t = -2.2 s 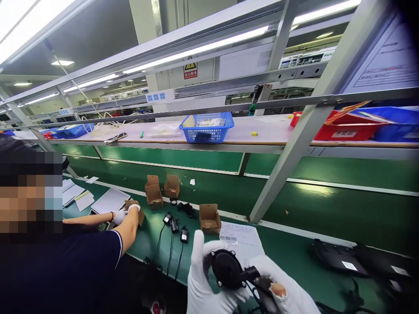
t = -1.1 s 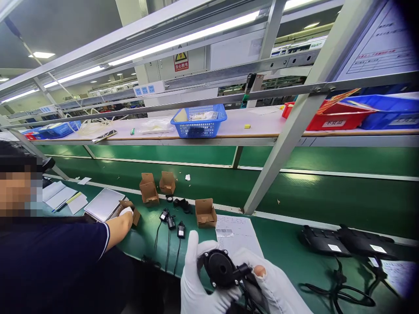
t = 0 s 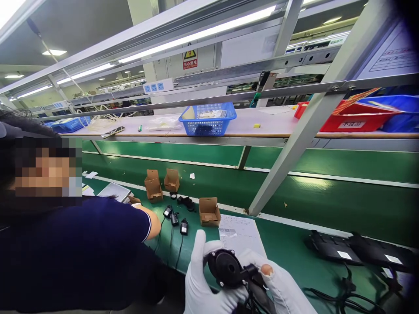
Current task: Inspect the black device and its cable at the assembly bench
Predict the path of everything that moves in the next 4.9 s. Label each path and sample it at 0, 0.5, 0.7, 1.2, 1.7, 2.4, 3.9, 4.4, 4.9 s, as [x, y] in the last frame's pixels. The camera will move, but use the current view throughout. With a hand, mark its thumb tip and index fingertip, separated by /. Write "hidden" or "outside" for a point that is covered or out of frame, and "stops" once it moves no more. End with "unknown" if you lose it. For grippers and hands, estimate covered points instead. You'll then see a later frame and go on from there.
black pump with cable and power adapter: [226, 269] [226, 269] [225, 269] [227, 271] [226, 268] [221, 264] [220, 271] [208, 270] [209, 273]
left hand: [239, 279]/[199, 231] [240, 280]/[197, 233] [242, 281]/[198, 232] [242, 282]/[201, 234] [240, 278]/[200, 232] [236, 272]/[197, 229] [139, 211]/[137, 200] [219, 269]/[208, 235] [193, 247]/[210, 240]
right hand: [256, 258]/[237, 278] [256, 261]/[239, 284] [255, 258]/[239, 282] [257, 261]/[242, 285] [253, 257]/[241, 281] [244, 253]/[237, 275] [251, 304]/[230, 296] unknown

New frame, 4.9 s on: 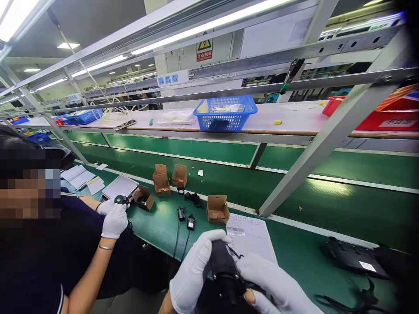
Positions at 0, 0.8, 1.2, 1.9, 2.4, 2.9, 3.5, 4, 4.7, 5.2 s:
black pump with cable and power adapter: [224, 269] [218, 261] [216, 257] [132, 243] [133, 260] [157, 284] [158, 251] [143, 260] [147, 260] [151, 254]
left hand: [207, 242]/[224, 236] [194, 235]/[206, 228] [239, 281]/[219, 242] [131, 247]/[135, 228] [130, 266]/[138, 240] [155, 261]/[173, 245] [176, 271]/[181, 232] [143, 277]/[149, 250] [152, 304]/[162, 245] [155, 288]/[167, 254]

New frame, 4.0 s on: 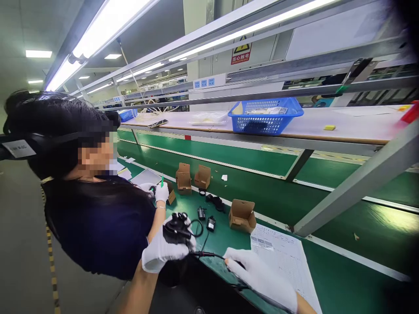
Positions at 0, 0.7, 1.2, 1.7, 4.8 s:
black pump with cable and power adapter: [177, 232] [182, 232] [186, 228] [186, 230] [248, 267]
left hand: [184, 238]/[185, 223] [191, 260]/[195, 223] [195, 248]/[201, 230] [191, 237]/[195, 221] [247, 264]/[253, 263]
right hand: [221, 255]/[233, 272] [228, 259]/[214, 239] [245, 232]/[236, 260] [239, 226]/[218, 253] unknown

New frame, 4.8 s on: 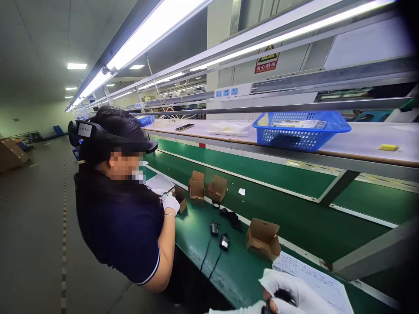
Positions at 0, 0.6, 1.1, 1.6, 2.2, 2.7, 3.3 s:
black pump with cable and power adapter: [275, 305] [220, 259] [207, 244] [211, 240] [214, 239] [212, 239] [271, 299]
left hand: [275, 301]/[282, 301] [213, 253]/[230, 248] [198, 230]/[212, 229] [208, 226]/[215, 223] [224, 247]/[216, 234] [224, 245]/[211, 232] [275, 294]/[292, 309]

